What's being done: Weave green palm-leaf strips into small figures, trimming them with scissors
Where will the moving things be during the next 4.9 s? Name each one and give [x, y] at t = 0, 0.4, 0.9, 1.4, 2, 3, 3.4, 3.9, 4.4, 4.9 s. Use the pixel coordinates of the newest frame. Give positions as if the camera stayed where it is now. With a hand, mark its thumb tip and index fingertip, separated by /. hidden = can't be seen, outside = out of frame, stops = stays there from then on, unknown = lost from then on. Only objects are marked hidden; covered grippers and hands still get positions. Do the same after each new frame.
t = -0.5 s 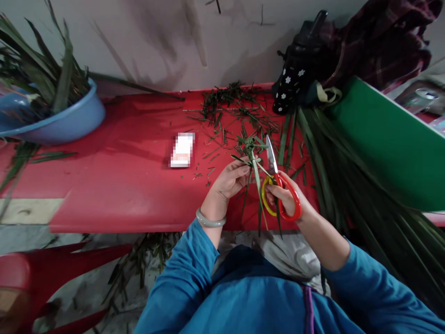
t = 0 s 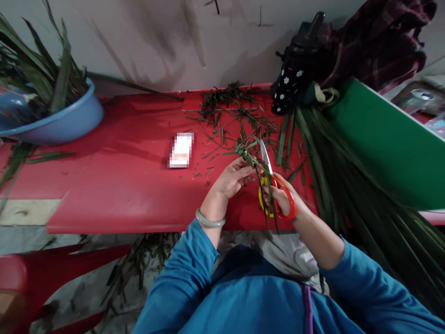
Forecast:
woven green palm-leaf figure: [245, 154] [246, 153] [242, 152] [243, 154] [243, 153] [235, 156] [235, 152] [240, 150] [241, 150] [236, 151]
scissors with red and yellow handles: [273, 182] [272, 182] [295, 177] [286, 181] [287, 183] [278, 190] [276, 191] [275, 187] [276, 186] [284, 174]
left hand: [252, 169]/[252, 163] [249, 163]/[247, 163] [249, 162]/[243, 164] [252, 165]/[245, 166] [252, 165]/[245, 166] [236, 157]/[240, 153] [240, 157]/[243, 154] [243, 159]/[242, 160] [245, 161]/[244, 164] [243, 156]/[240, 156]
right hand: [262, 185]/[265, 182] [262, 187]/[265, 184] [286, 184]/[286, 168] [276, 190]/[279, 172] [279, 187]/[278, 178] [277, 196]/[269, 188] [272, 200]/[266, 190] [268, 199]/[271, 175] [268, 193]/[271, 177] [279, 184]/[284, 166]

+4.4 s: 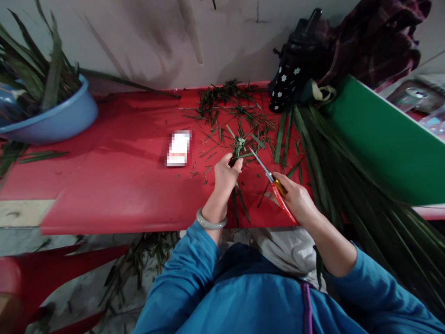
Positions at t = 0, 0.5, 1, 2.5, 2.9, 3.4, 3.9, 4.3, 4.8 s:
woven green palm-leaf figure: [238, 148] [234, 149] [236, 151] [237, 149] [239, 149] [248, 139] [242, 143] [246, 143] [252, 141]
scissors with red and yellow handles: [274, 184] [282, 172] [283, 172] [284, 168] stops
left hand: [243, 159]/[241, 162] [241, 153]/[238, 154] [236, 152]/[238, 154] [240, 155]/[236, 157] [242, 156]/[239, 156] [248, 151]/[248, 144] [245, 152]/[244, 147] [247, 159]/[248, 150] [246, 156]/[245, 158]
right hand: [266, 191]/[268, 175] [276, 181]/[281, 164] [283, 181]/[285, 165] [237, 163]/[239, 160] [242, 160]/[244, 160] [247, 151]/[248, 152] [245, 154]/[246, 154] [246, 150]/[248, 153] [250, 145]/[253, 152]

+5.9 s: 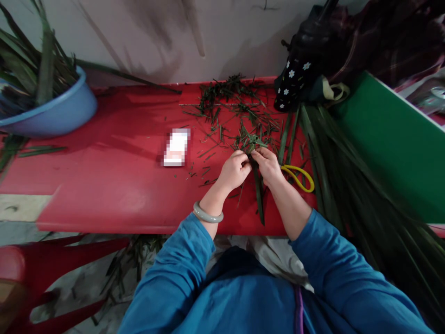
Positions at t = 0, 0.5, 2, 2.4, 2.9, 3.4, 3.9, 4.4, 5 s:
woven green palm-leaf figure: [251, 145] [251, 145] [257, 142] [257, 141] [258, 141] [271, 139] stops
smartphone with lit screen: [176, 148] [176, 148] [178, 147] [179, 146] [193, 148] stops
left hand: [247, 164]/[247, 169] [247, 158]/[245, 166] [192, 162]/[171, 144] [187, 162]/[173, 145] [201, 163]/[184, 146] [265, 149]/[263, 150] [265, 148]/[265, 150] [266, 151]/[268, 155] [263, 149]/[263, 154]
right hand: [251, 150]/[255, 157] [249, 151]/[254, 158] [254, 146]/[259, 156] [254, 146]/[259, 155] [255, 146]/[259, 155] [272, 142]/[271, 149] [272, 143]/[271, 149] [272, 143]/[272, 149] [269, 143]/[267, 148]

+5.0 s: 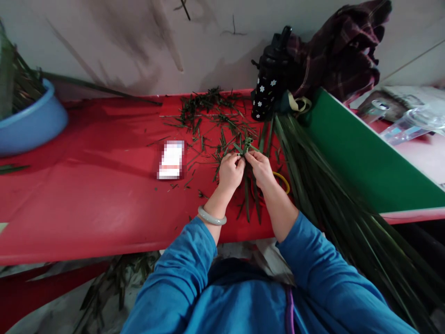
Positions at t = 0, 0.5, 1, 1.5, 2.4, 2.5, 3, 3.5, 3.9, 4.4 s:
woven green palm-leaf figure: [245, 148] [245, 149] [244, 148] [244, 149] [255, 144] [251, 144] [246, 148] stops
right hand: [245, 153]/[245, 158] [247, 154]/[247, 158] [245, 153]/[245, 159] [246, 154]/[246, 159] [253, 149]/[253, 155] [251, 151]/[251, 157] [246, 155]/[246, 156] [247, 153]/[246, 156] [246, 153]/[245, 163] [255, 150]/[255, 151]

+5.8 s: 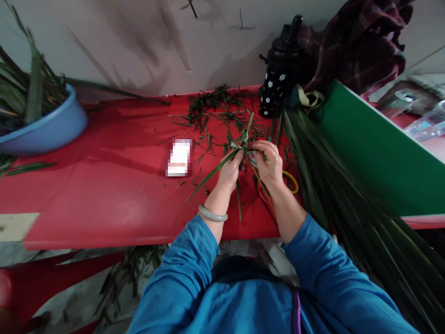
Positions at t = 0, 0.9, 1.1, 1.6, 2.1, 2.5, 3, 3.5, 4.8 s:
woven green palm-leaf figure: [244, 144] [245, 147] [245, 147] [246, 148] [245, 147] [246, 149] [244, 149] [251, 146] [253, 147]
right hand: [254, 153]/[249, 150] [250, 155]/[247, 155] [251, 155]/[247, 154] [249, 157]/[244, 158] [250, 157]/[244, 155] [251, 158]/[245, 157] [254, 152]/[247, 155] [253, 151]/[249, 150] [254, 151]/[253, 149]

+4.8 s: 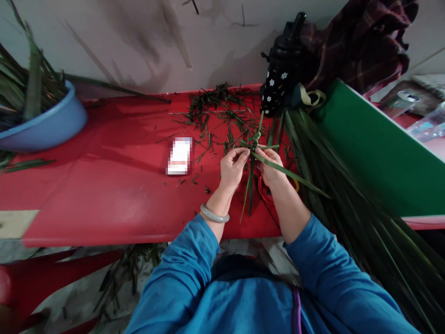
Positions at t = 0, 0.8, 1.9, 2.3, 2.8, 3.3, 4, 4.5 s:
woven green palm-leaf figure: [254, 146] [237, 146] [250, 149] [254, 151] [248, 149] [253, 148] [240, 147] [251, 147]
left hand: [248, 152]/[249, 152] [238, 147]/[234, 151] [248, 156]/[247, 152] [251, 158]/[251, 156] [247, 155]/[246, 153] [250, 158]/[249, 154] [237, 150]/[236, 153] [215, 125]/[215, 128]
right hand: [255, 149]/[253, 148] [244, 159]/[244, 153] [257, 148]/[259, 155] [256, 147]/[258, 153] [260, 146]/[260, 154] [257, 148]/[258, 150] [253, 151]/[251, 149] [252, 150]/[253, 152]

